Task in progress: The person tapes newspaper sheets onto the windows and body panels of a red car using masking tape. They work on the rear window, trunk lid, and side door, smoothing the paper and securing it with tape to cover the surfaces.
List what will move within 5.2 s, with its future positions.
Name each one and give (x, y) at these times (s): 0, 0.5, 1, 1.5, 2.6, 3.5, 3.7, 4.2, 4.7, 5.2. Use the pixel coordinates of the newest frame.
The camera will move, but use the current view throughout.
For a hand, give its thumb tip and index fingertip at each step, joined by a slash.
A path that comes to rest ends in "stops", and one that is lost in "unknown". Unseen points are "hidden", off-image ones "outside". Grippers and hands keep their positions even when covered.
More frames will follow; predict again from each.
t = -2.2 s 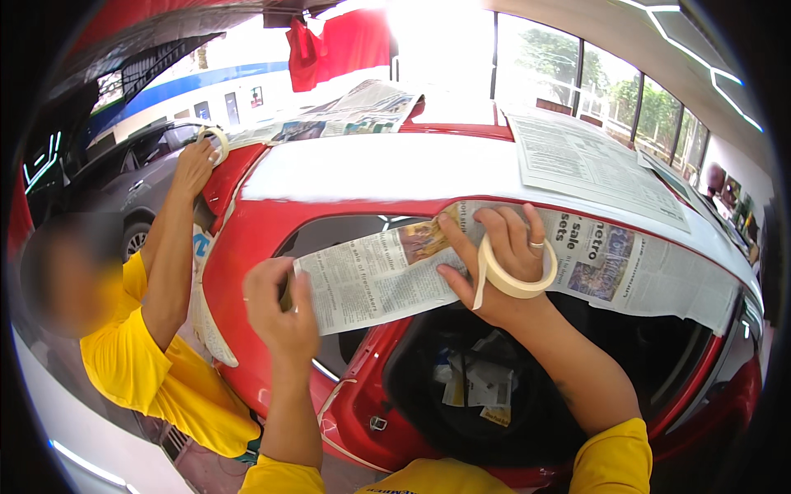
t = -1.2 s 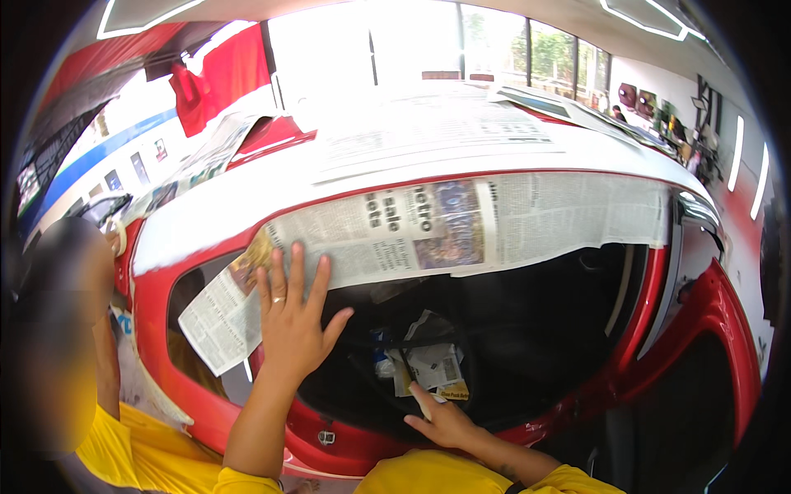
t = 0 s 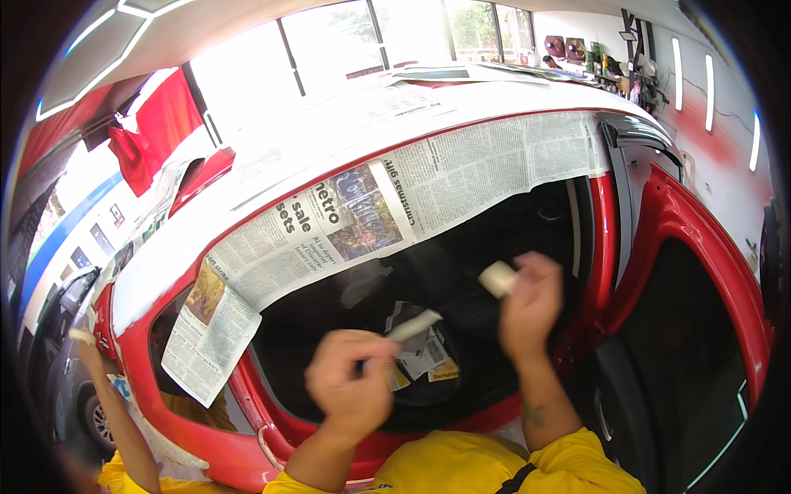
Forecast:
masking tape roll: (499, 279) (506, 278) (512, 264) (467, 221) (458, 215) (447, 254) (410, 250) (407, 255) (481, 350) (486, 385)
short masking tape piece: (413, 326) (430, 304) (488, 228) (394, 183) (389, 190) (390, 196) stops
left hand: (395, 345)/(389, 346) (415, 307)/(414, 286) (345, 203)/(369, 176) (359, 221)/(377, 177) (360, 219)/(378, 176) (367, 215)/(392, 162) (367, 229)/(397, 175) (385, 272)/(398, 216) (343, 279)/(300, 220) (438, 315)/(440, 270)
right hand: (522, 276)/(525, 253) (447, 312)/(447, 307) (493, 248)/(484, 250) (404, 193)/(397, 201) (391, 178)/(390, 199) (422, 211)/(423, 218) (415, 209)/(403, 212) (415, 217)/(401, 217) (452, 362)/(453, 358) (461, 395)/(463, 390)

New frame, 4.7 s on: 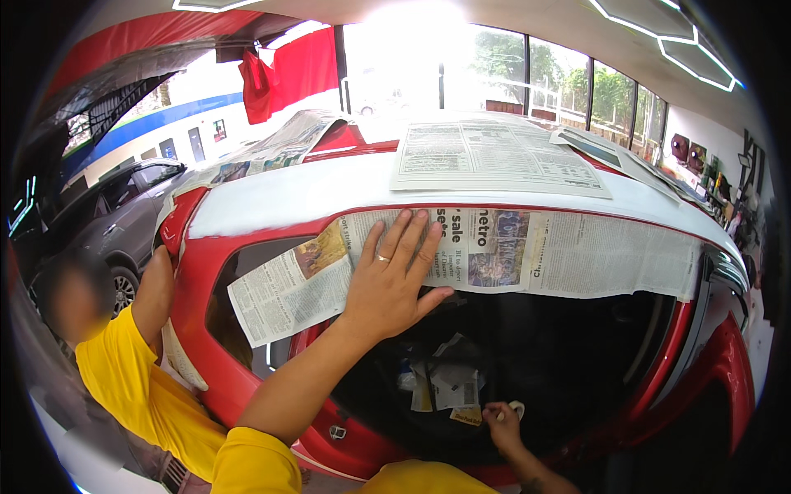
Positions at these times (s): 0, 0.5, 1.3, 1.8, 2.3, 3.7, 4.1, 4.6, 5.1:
masking tape roll: (513, 411) (497, 444) hidden hidden (375, 428) (357, 482) (483, 439) (443, 349) (406, 299)
long newspaper strip with photos: (353, 245) (353, 245) (353, 245) (353, 245) (353, 245) (353, 245) (353, 245) (353, 245) (369, 239)
short masking tape piece: hidden hidden hidden hidden hidden hidden (332, 419) (401, 319) (392, 262)
left hand: (451, 298)/(442, 230) (520, 366)/(544, 330) (553, 406)/(564, 376) (408, 446)/(409, 434) (322, 449)/(316, 430) (336, 468)/(336, 463) (309, 419)/(300, 419) (317, 278)/(324, 262) (353, 252)/(344, 229)
right hand: (484, 410)/(485, 407) (471, 442)/(475, 439) (491, 483)/(506, 477) outside (359, 456)/(361, 435) (347, 485)/(360, 472) (494, 430)/(492, 418) (397, 337)/(394, 339) (365, 276)/(393, 273)

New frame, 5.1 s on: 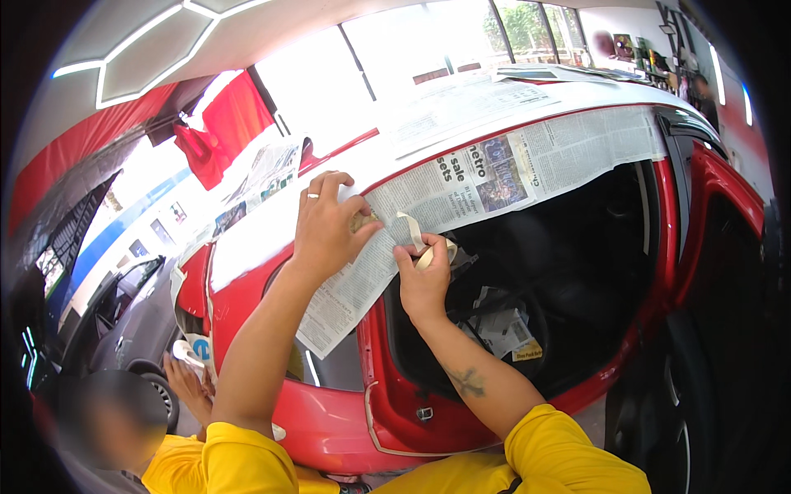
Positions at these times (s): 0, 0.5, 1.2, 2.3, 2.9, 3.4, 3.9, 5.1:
masking tape roll: (436, 254) (445, 257) (444, 248) hidden hidden outside (447, 400) (398, 349)
long newspaper strip with photos: (388, 212) (389, 209) (393, 206) (348, 277) (384, 230) stops
short masking tape piece: (412, 228) (382, 227) (384, 218) hidden hidden hidden hidden hidden
left hand: (377, 231)/(362, 215) (383, 240)/(366, 210) (371, 211)/(366, 193) (352, 343)/(343, 330) (304, 375)/(301, 367) (357, 479)/(353, 464) (363, 462)/(363, 451) (390, 423)/(374, 415)
right hand: (394, 250)/(416, 238) (394, 231)/(391, 243) (388, 221)/(399, 239) outside unknown

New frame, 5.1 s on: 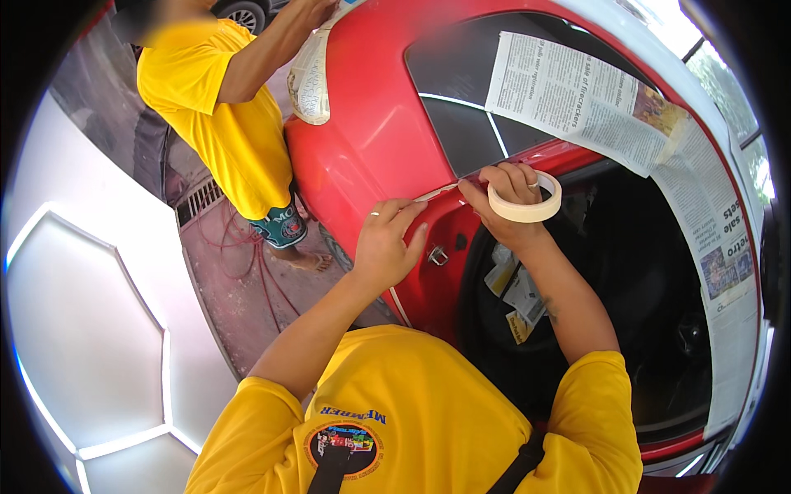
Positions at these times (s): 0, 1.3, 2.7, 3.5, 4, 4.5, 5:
masking tape roll: (524, 196) (523, 199) (501, 217) (496, 218) (473, 228) (468, 238) (434, 247)
left hand: (422, 227)/(423, 203) (435, 233)/(437, 194) (418, 248)/(397, 210) (430, 256)/(407, 212) (431, 255)/(403, 211) (434, 257)/(411, 213) (398, 261)/(376, 223)
right hand: (477, 196)/(468, 186) (479, 193)/(466, 182) (461, 213)/(437, 196) (454, 216)/(438, 195) (440, 220)/(416, 202) (430, 239)/(412, 209) (404, 267)/(401, 228)

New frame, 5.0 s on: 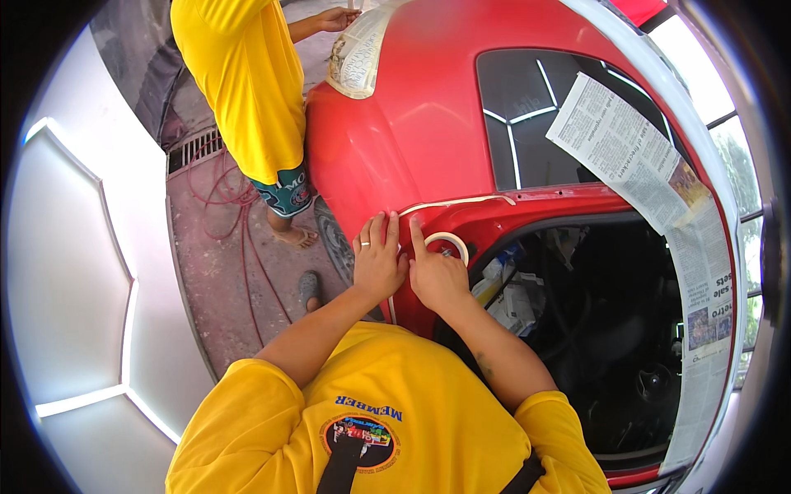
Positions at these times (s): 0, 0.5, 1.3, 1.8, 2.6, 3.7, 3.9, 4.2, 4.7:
masking tape roll: (445, 251) hidden hidden hidden (422, 345) (410, 302) (410, 303) (416, 294) (408, 321)
left hand: (403, 256)/(393, 214) (412, 265)/(394, 219) (405, 273)/(394, 227) (393, 283)/(383, 239) (377, 249)/(381, 237) (387, 247)/(401, 245) (392, 249)/(402, 246) (387, 258)/(398, 255) (391, 258)/(402, 263)
right hand: (412, 265)/(416, 225) (422, 262)/(413, 213) (420, 266)/(401, 221) (422, 265)/(402, 221) (428, 322)/(429, 319) (382, 264)/(395, 269) (384, 265)/(396, 268) (388, 266)/(396, 267) (385, 286)/(397, 288)

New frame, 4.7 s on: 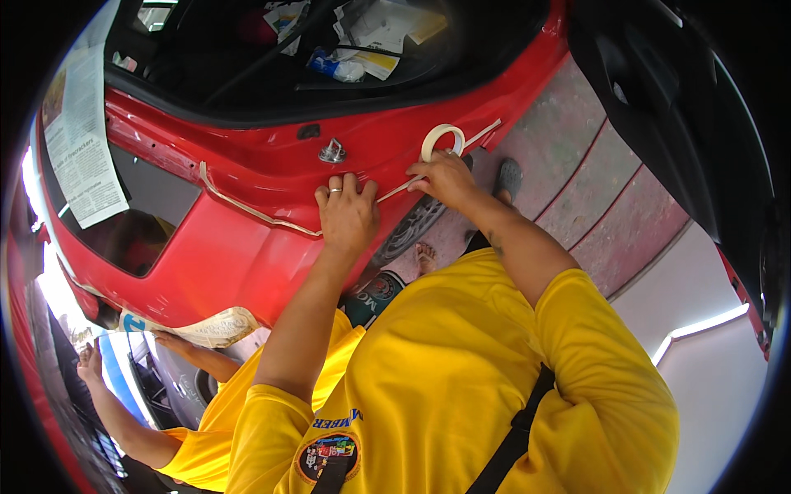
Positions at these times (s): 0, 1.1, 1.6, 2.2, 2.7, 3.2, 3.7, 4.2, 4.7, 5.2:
masking tape roll: (442, 144) (465, 189) (464, 188) (463, 198) (477, 188) (482, 180) (479, 176) (483, 178) (489, 181) (499, 166)
left hand: (371, 203)/(370, 190) (399, 188)/(397, 184) (410, 188)/(403, 176) (413, 181)/(409, 172) (413, 181)/(411, 172) (429, 175)/(425, 161) (427, 175)/(426, 166) (430, 178)/(437, 165) (449, 182)/(452, 155) (453, 181)/(454, 155)
right hand: (411, 189)/(410, 172) (428, 208)/(426, 178) (429, 211)/(425, 178) (427, 215)/(439, 170) (443, 203)/(449, 162) (452, 203)/(444, 165) (454, 198)/(443, 168) (451, 195)/(457, 157) (450, 188)/(462, 155) (471, 176)/(473, 147)

